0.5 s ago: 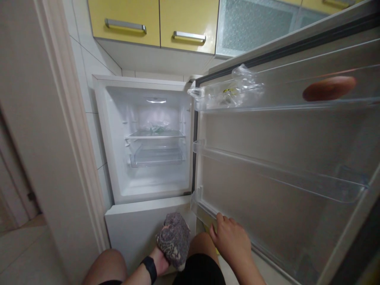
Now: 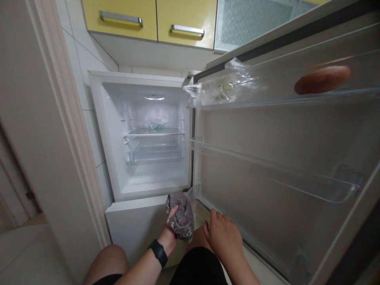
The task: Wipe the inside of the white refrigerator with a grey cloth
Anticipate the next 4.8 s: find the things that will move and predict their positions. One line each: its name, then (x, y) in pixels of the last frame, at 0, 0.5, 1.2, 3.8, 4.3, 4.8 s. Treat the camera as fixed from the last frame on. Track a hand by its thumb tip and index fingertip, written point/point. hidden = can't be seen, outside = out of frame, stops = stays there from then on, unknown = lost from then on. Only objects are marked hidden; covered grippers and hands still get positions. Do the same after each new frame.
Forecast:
grey cloth: (181, 215) (196, 226) (189, 214) (217, 242) (202, 226) (234, 248)
white refrigerator door: (270, 158) (268, 160) (269, 161) hidden hidden (248, 166)
left hand: (178, 208)/(182, 205) (196, 217)/(198, 212) (188, 205)/(192, 205) (214, 256)/(221, 230) (201, 225)/(206, 207) (221, 260)/(238, 235)

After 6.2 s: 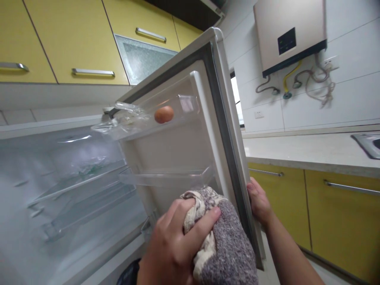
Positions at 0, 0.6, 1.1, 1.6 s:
grey cloth: (221, 237) (199, 178) (146, 186) (125, 106)
white refrigerator door: (178, 170) (183, 164) (185, 164) (187, 166)
left hand: (210, 246)/(217, 208) (197, 182)/(203, 161) (143, 187)/(152, 170) (130, 104)/(130, 93)
right hand: (247, 184)/(238, 180) (243, 170)/(234, 171) (243, 168)/(236, 173) (245, 174)/(237, 176)

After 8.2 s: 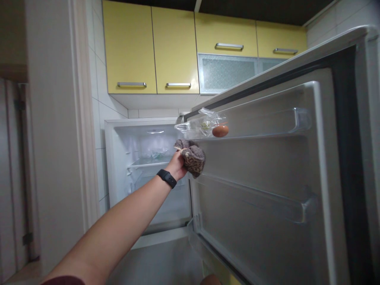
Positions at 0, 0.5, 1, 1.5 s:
grey cloth: (191, 158) (263, 162) (300, 188) (271, 110)
white refrigerator door: hidden hidden (243, 190) (252, 188)
left hand: (191, 149)/(192, 149) (258, 150)/(263, 150) (302, 167)/(301, 153) (258, 119)/(279, 83)

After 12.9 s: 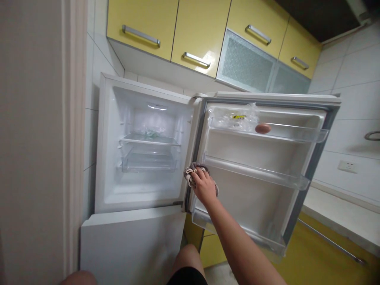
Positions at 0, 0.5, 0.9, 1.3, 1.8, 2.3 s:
grey cloth: (199, 176) (201, 175) (197, 198) (239, 183) (291, 185) (233, 172)
right hand: (194, 183)/(190, 173) (197, 179)/(195, 171) (196, 201)/(189, 193) (238, 194)/(241, 183) (278, 197)/(289, 181) (229, 182)/(227, 171)

